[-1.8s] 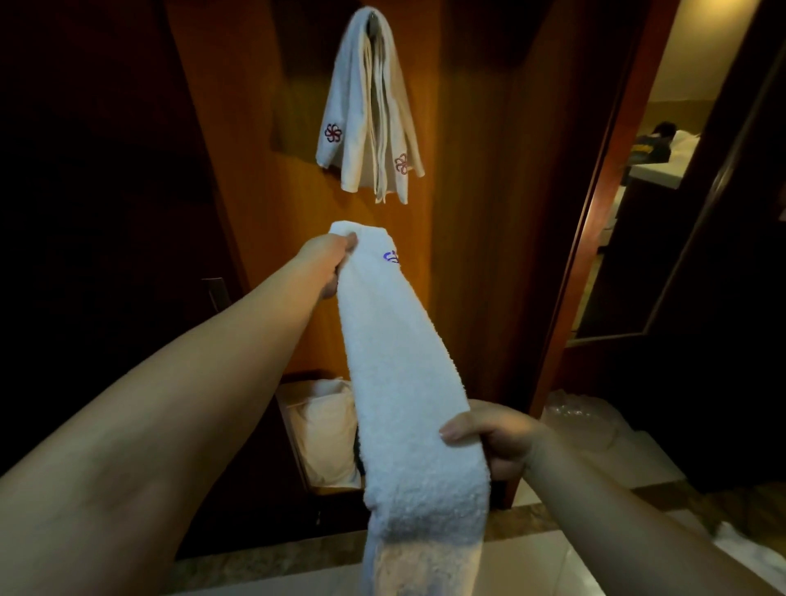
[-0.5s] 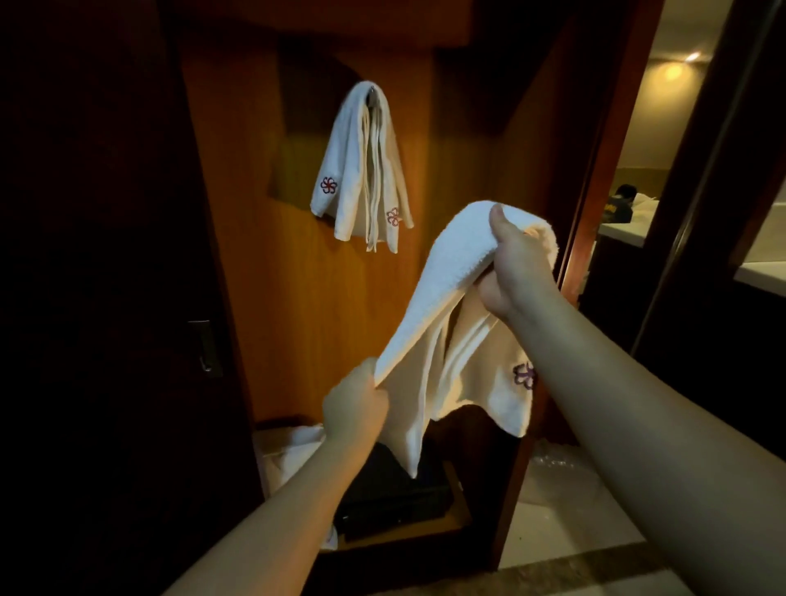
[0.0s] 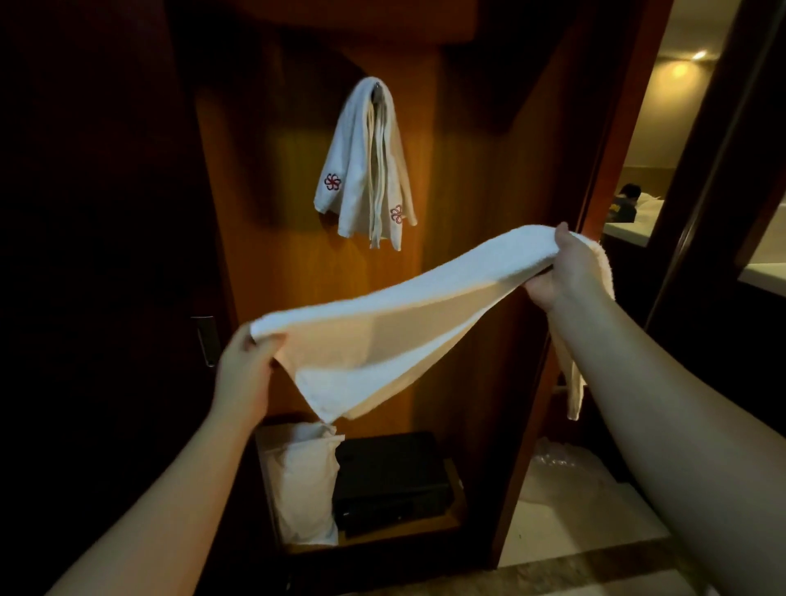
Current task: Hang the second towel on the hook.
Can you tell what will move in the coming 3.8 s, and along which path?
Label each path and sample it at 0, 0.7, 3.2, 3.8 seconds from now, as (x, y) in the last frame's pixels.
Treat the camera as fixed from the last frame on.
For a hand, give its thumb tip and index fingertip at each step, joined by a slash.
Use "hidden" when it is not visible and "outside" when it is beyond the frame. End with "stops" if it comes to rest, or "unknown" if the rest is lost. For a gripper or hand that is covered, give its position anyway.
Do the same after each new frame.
white towel with purple flower: (448, 289) (446, 283) (367, 135) (362, 40)
left hand: (283, 333)/(277, 317) (265, 314)/(277, 296) (315, 149)/(339, 158) (308, 40)/(318, 53)
right hand: (545, 220)/(543, 238) (556, 251)/(546, 258) (410, 91)/(414, 114) (418, 18)/(425, 25)

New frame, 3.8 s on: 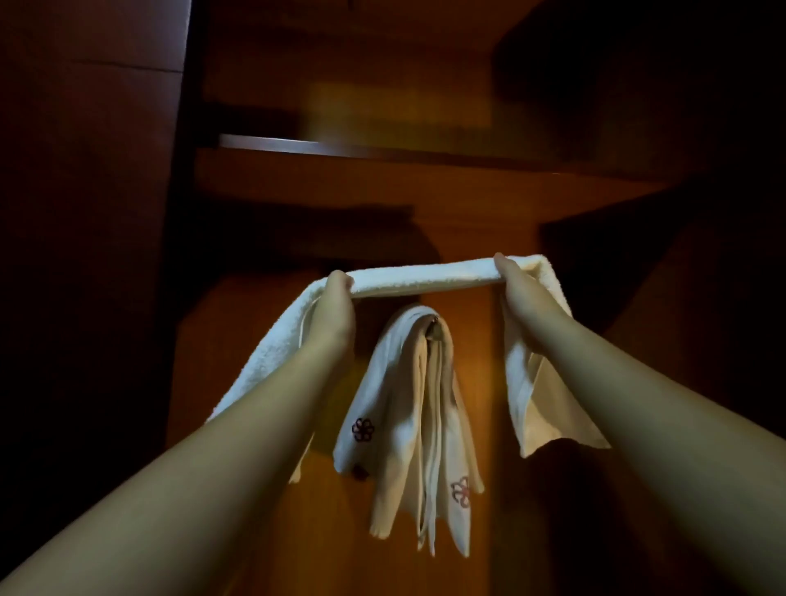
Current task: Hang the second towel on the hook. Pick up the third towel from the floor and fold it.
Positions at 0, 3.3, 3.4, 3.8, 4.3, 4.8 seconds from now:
white towel with purple flower: (424, 276) (425, 321) (425, 321) (425, 321) hidden hidden
right hand: (496, 253)/(501, 259) (519, 486)/(515, 498) (534, 530)/(535, 552) outside unknown

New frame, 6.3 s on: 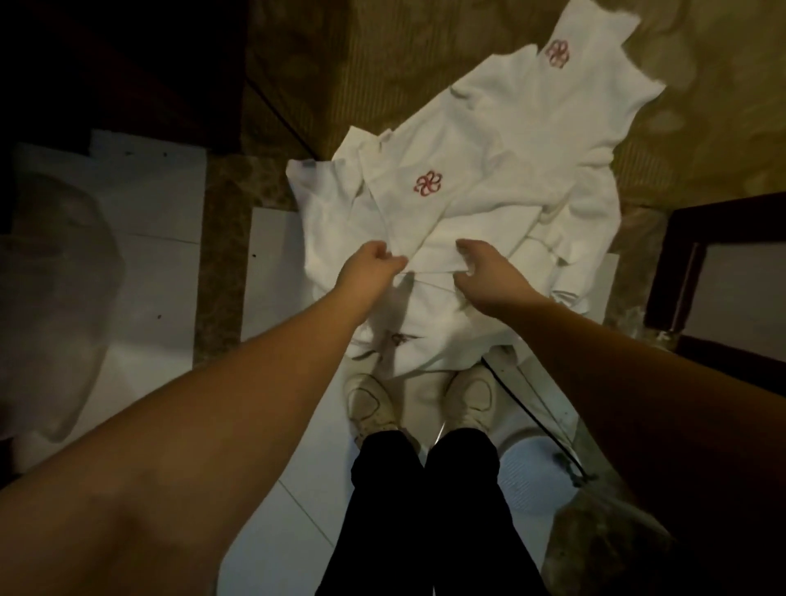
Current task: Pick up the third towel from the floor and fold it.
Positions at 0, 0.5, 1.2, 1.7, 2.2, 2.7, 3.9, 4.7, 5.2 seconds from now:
white towel with red flower: (461, 154) (441, 180) (367, 165) hidden hidden hidden hidden hidden hidden
left hand: (406, 256)/(391, 248) (399, 299)/(394, 272) (319, 418)/(360, 389) unknown
right hand: (456, 274)/(462, 243) (465, 279)/(455, 263) (337, 366)/(251, 322) unknown

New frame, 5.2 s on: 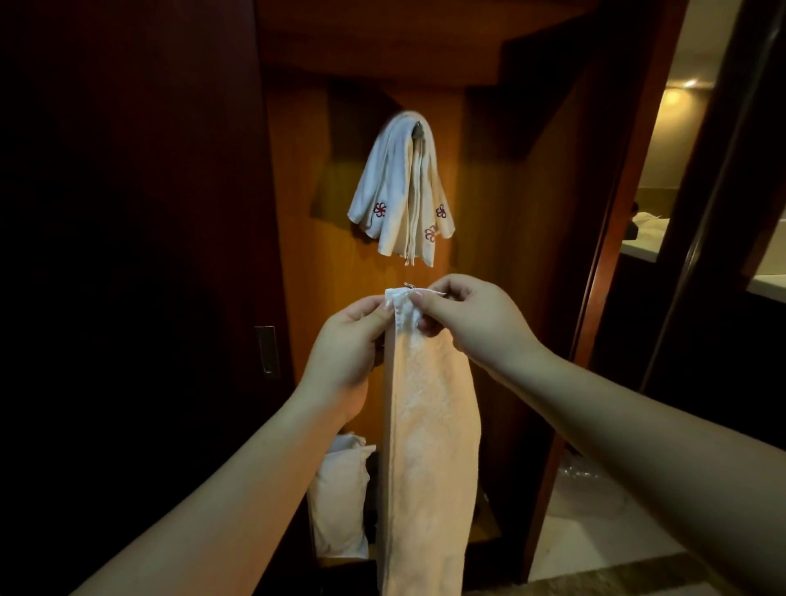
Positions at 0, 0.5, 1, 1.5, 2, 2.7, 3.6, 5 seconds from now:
white towel with red flower: (430, 455) (398, 450) (354, 456) (401, 457) (412, 463) (368, 469) (401, 584) (399, 518)
left hand: (395, 297)/(415, 298) (381, 280)/(396, 274) (329, 287)/(345, 289) (312, 290)/(331, 292) (322, 289)/(342, 293) (314, 311)/(330, 313) (387, 433)/(400, 434) (358, 394)/(356, 361)
right hand: (414, 287)/(414, 303) (436, 344)/(447, 344) (472, 363)/(472, 354) (476, 295)/(488, 278) (510, 291)/(504, 301) (468, 342)/(454, 343) (422, 432)/(409, 436) (438, 372)/(423, 385)

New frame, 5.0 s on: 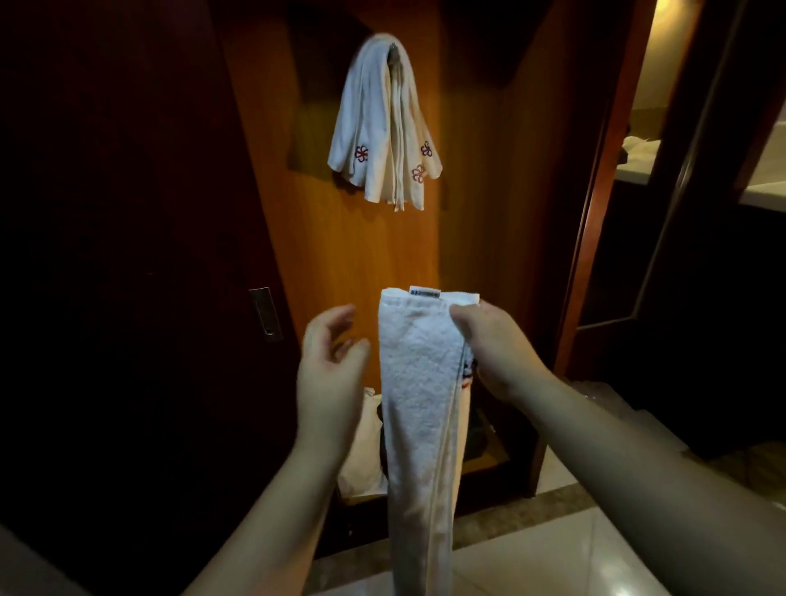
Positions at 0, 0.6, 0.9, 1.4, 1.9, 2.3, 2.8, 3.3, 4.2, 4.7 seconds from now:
white towel with red flower: (421, 449) (448, 413) (435, 408) (412, 397) (421, 393) (425, 388) (425, 386) (441, 367) (437, 394) (456, 328)
left hand: (367, 338)/(361, 304) (430, 285)/(431, 274) (412, 255)/(414, 255) (386, 222)/(387, 217) (397, 213)/(402, 203) (401, 205)/(403, 199) (401, 199)/(400, 196) (397, 172)/(399, 170) (388, 200)/(378, 218) (437, 301)/(452, 323)
right hand: (445, 307)/(431, 323) (439, 227)/(421, 240) (473, 270)/(434, 285) (424, 369)/(441, 346) (446, 341)/(443, 349) (440, 338)/(458, 315) (437, 340)/(448, 312) (466, 307)/(464, 307) (460, 376)/(432, 375) (482, 283)/(461, 285)

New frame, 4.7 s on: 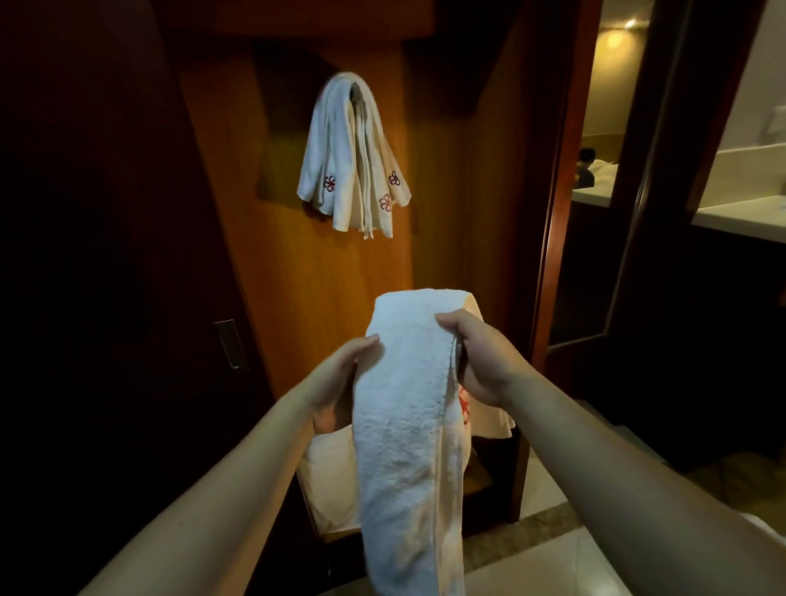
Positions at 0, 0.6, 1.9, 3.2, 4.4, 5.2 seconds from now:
white towel with red flower: (410, 362) (404, 364) (383, 327) (402, 277) (401, 318) (404, 318)
left hand: (388, 337)/(408, 357) (393, 338)/(374, 342) (415, 367)/(392, 358) (331, 432)/(323, 427) (213, 374)/(229, 363) (291, 450)/(285, 435)
right hand: (433, 317)/(417, 318) (410, 301)/(393, 315) (366, 271)/(379, 291) (420, 221)/(426, 224) (501, 254)/(496, 255) (484, 245)/(466, 253)

